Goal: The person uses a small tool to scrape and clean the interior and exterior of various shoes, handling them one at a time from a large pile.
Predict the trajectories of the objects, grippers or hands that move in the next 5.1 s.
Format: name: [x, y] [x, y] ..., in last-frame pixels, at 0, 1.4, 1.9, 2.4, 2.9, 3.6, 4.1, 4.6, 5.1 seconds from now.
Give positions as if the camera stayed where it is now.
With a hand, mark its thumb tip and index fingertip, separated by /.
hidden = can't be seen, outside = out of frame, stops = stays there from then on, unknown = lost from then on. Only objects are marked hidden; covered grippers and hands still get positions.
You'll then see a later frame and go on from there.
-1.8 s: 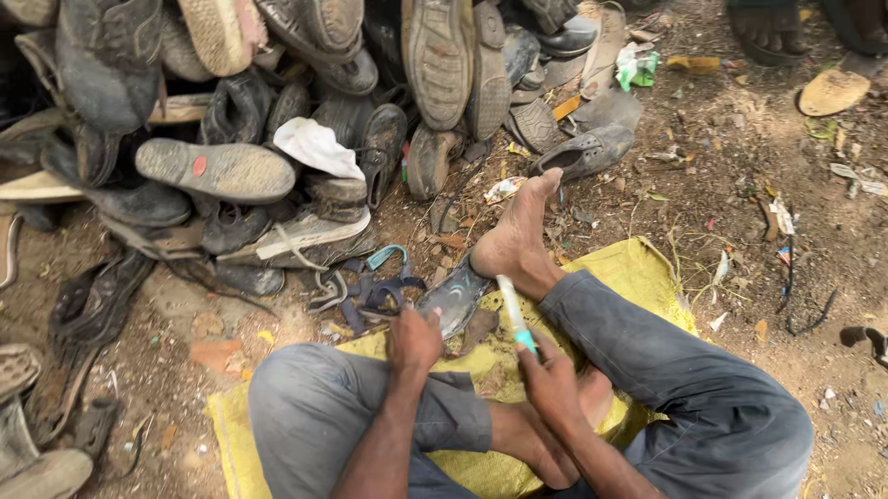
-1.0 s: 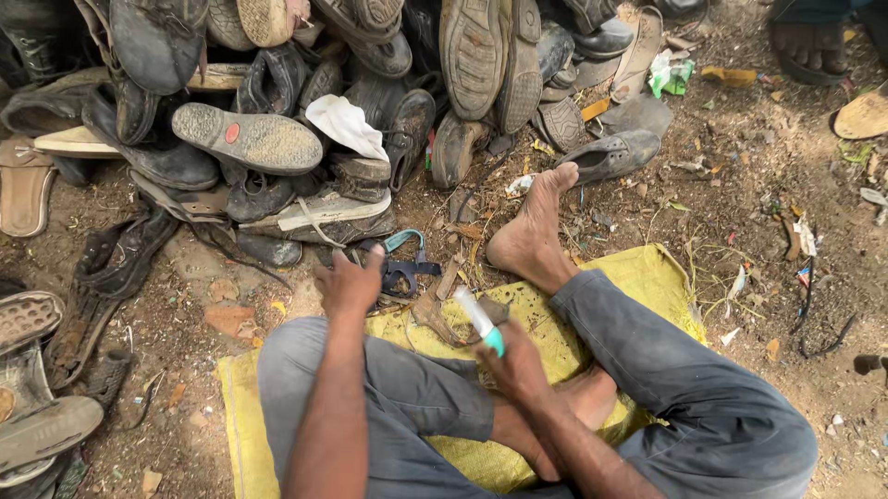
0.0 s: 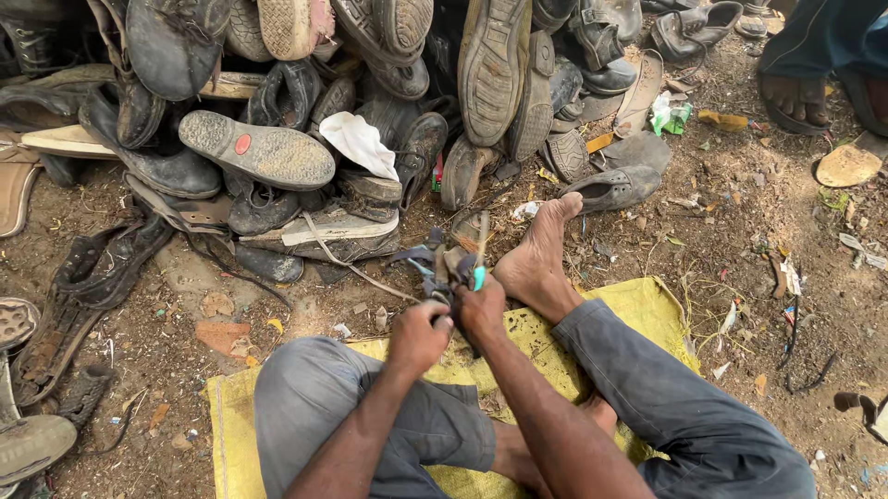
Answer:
knife with teal handle: [480, 263] [563, 336] [532, 344] [533, 343] [554, 333] [511, 310] [489, 303] [468, 277] [513, 293]
worn gray sneaker with white sole: [330, 234] [442, 248] [408, 288] [422, 295] [468, 270] [414, 261] [419, 266] [427, 258] [444, 233]
left hand: [447, 321]/[444, 309] [451, 262]/[461, 242] [438, 300]/[406, 305] [391, 271]/[385, 268] [446, 251]/[443, 252] [379, 231]/[378, 244] [421, 256]/[405, 267] [425, 251]/[403, 262] [458, 241]/[443, 240]
right hand: [459, 282]/[464, 281] [544, 353]/[548, 367] [530, 360]/[544, 370] [530, 361]/[545, 370] [527, 332]/[539, 342] [479, 310]/[485, 312] [459, 310]/[471, 290] [459, 284]/[470, 286] [532, 303]/[527, 308]

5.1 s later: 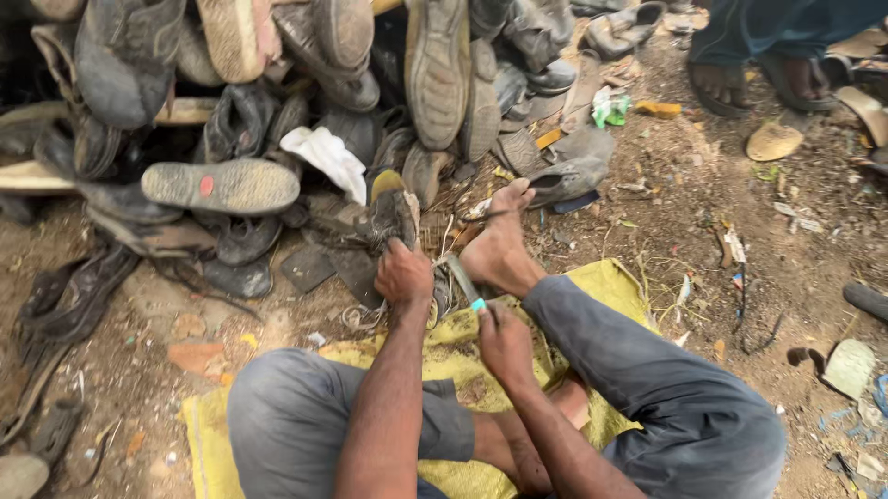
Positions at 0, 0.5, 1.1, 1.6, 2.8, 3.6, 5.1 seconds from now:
knife with teal handle: [470, 292] [456, 295] [482, 293] [475, 304] [471, 352] [484, 322] [401, 337]
worn gray sneaker with white sole: [400, 243] [403, 247] [416, 241] [411, 266] [390, 266] [401, 269] [349, 265]
left hand: [415, 248]/[400, 249] [411, 251]/[397, 254] [433, 249]/[417, 249] [411, 256]/[408, 265] [380, 259]/[359, 239] [454, 294]/[452, 288] [342, 246]/[339, 251]
right hand: [489, 301]/[485, 305] [463, 316]/[461, 294] [487, 312]/[492, 294] [481, 317]/[482, 303] [473, 373]/[473, 355] [485, 332]/[481, 323] [405, 331]/[410, 325]

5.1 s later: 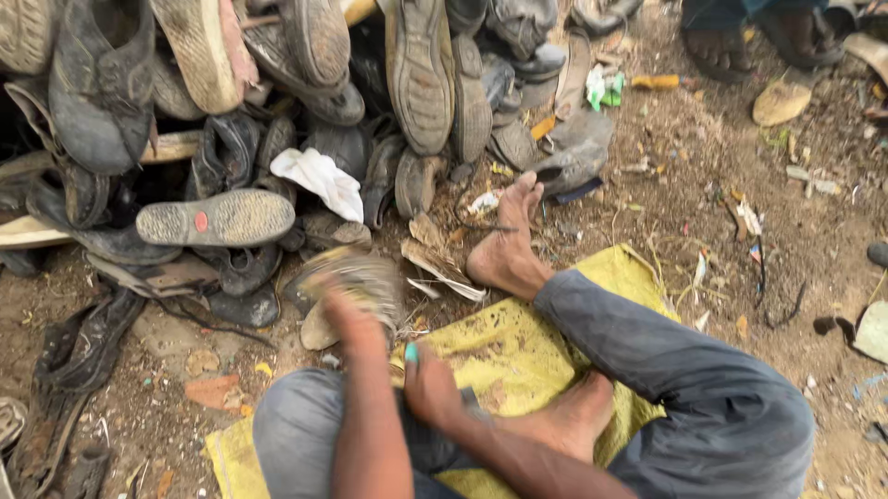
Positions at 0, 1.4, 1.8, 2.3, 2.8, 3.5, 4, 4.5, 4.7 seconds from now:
knife with teal handle: [411, 352] [510, 323] [483, 320] [484, 325] [479, 335] [504, 304] [632, 267] [510, 267] [472, 277]
worn gray sneaker with white sole: [354, 284] [241, 275] stops
detached white sole with crumbly brown lining: [441, 261] [422, 291] [346, 294] [264, 300] hidden hidden hidden hidden hidden
long gray insole: [361, 293] [361, 293] [361, 293] [361, 293] [335, 284] [482, 339] hidden hidden hidden
dark flat rectangular sole piece: [311, 293] [311, 293] [311, 293] [311, 293] [311, 293] [311, 293] [344, 272] [451, 316] [511, 338]
left hand: [344, 266]/[342, 271] [428, 312]/[429, 315] [352, 324]/[349, 321] [220, 319]/[232, 301] [381, 281]/[374, 299] [404, 317]/[390, 327] [362, 294]/[345, 277] [401, 303]/[415, 309] [367, 278]/[368, 285]
right hand: [414, 346]/[418, 339] [498, 343]/[502, 341] [478, 342]/[482, 340] [479, 342]/[483, 336] [472, 350]/[477, 347] [494, 329]/[499, 318] [501, 279]/[511, 267] [488, 284]/[501, 281] [489, 275]/[475, 251]

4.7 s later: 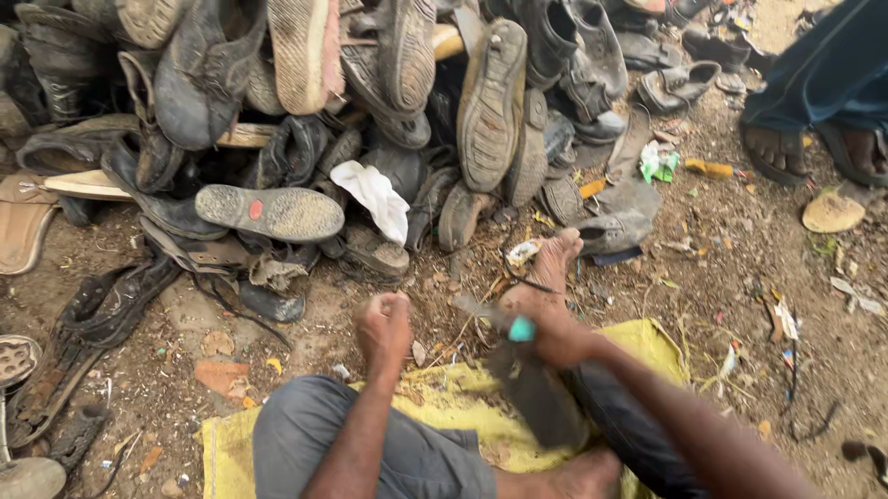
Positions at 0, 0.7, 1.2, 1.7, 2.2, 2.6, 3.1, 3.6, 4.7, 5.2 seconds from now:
knife with teal handle: [505, 322] [440, 216] [490, 385] [521, 384] [535, 367] [524, 359] [526, 364] [517, 353] [519, 340] [534, 369]
brown lace-up shoe: [462, 215] [459, 207] [450, 306] [436, 319] [440, 346] [438, 339] [454, 320] stops
left hand: [398, 300]/[398, 307] [431, 304]/[427, 305] [411, 283]/[434, 291] [420, 317]/[401, 300] [431, 364]/[413, 354] [406, 345]/[402, 340] [440, 332]/[431, 326] [464, 343]/[448, 339] [457, 346]/[445, 336] [453, 356]/[445, 347]
right hand: [523, 323]/[513, 296] [430, 234]/[460, 219] [480, 399]/[489, 363] [499, 408]/[516, 383] [520, 383]/[527, 376] [512, 375]/[516, 363] [526, 381]/[519, 367] [518, 366]/[520, 354] [530, 365]/[532, 361] [535, 385]/[537, 380]

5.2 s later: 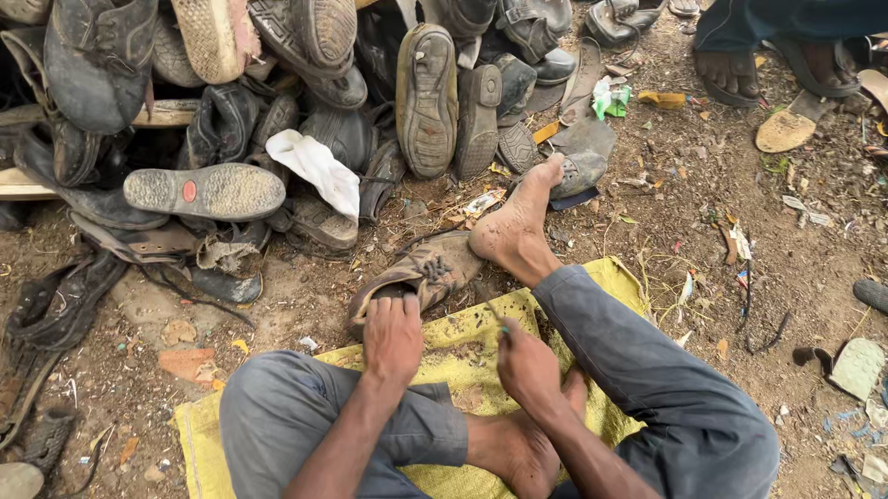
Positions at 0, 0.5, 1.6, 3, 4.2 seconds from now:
knife with teal handle: [499, 322] [422, 324] [396, 312] [442, 314] [473, 341]
brown lace-up shoe: [418, 279] [425, 277] [423, 282] [436, 269] [464, 266]
left hand: [418, 318]/[408, 311] [401, 335]/[402, 333] [390, 322]/[391, 325] [442, 313]/[426, 319] [478, 293]/[483, 297]
right hand: [501, 337]/[503, 332] [440, 353]/[441, 345] [410, 354]/[414, 342] [443, 326]/[450, 350] [455, 359]/[448, 380]

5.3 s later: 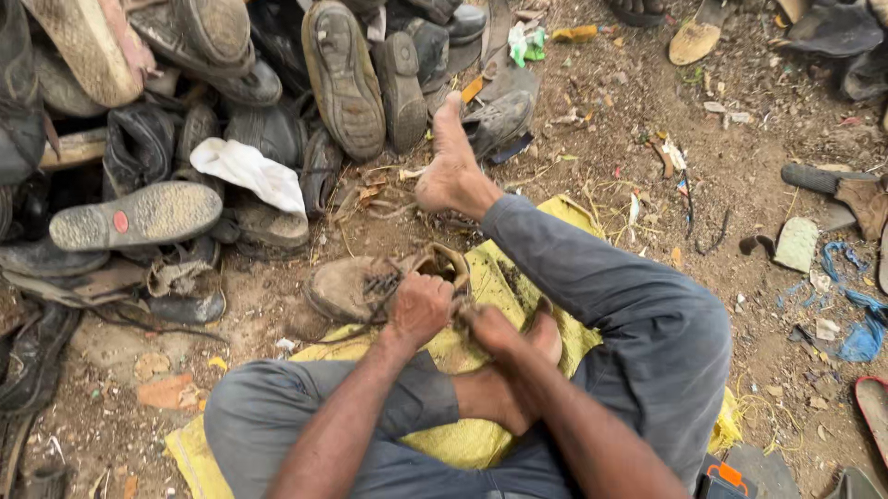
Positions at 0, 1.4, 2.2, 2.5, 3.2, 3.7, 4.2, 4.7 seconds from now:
knife with teal handle: [462, 308] [442, 299] [442, 299] [433, 292] [425, 303] [419, 328] [433, 334] [442, 294]
brown lace-up shoe: [386, 287] [370, 300] [374, 291] [371, 295] [370, 294] [367, 297] [372, 291] [399, 288]
left hand: [459, 300]/[446, 298] [429, 276]/[413, 277] [428, 291]/[416, 292] [422, 293]/[415, 287] [421, 293]/[415, 292] [418, 293]/[408, 292] [418, 278]/[407, 277] [423, 262]/[414, 269]
right hand: [465, 308]/[459, 326] [438, 303]/[437, 317] [439, 303]/[443, 328] [425, 299]/[440, 324] [425, 316]/[437, 337] [421, 343]/[427, 349] [434, 342]/[440, 349] [439, 303]/[441, 301]

